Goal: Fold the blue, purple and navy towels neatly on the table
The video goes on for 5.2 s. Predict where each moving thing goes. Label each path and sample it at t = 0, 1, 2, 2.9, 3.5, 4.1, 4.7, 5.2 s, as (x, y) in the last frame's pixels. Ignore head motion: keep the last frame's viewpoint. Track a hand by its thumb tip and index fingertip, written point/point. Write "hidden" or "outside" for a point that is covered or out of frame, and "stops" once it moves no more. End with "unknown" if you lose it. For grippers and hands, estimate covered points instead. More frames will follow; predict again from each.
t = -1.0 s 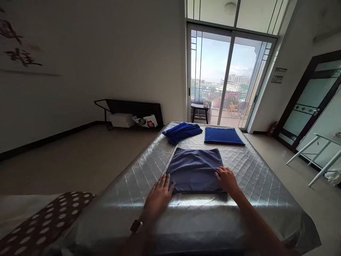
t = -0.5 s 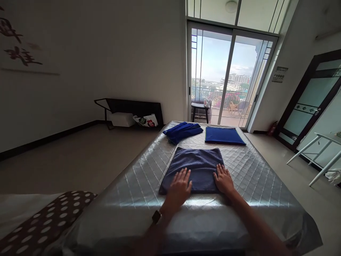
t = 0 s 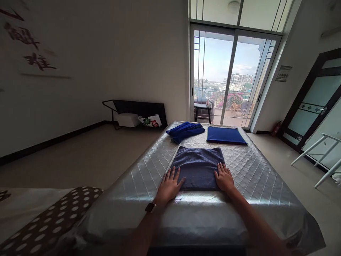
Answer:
left hand: (184, 178)/(179, 168) (174, 189)/(177, 181) (202, 158)/(201, 152) (186, 156)/(185, 152) (200, 155)/(199, 151) (180, 146)/(181, 147) (179, 146)/(179, 148) (179, 147)/(182, 148)
right hand: (215, 171)/(217, 163) (214, 160)/(215, 155) (214, 156)/(216, 151) stops

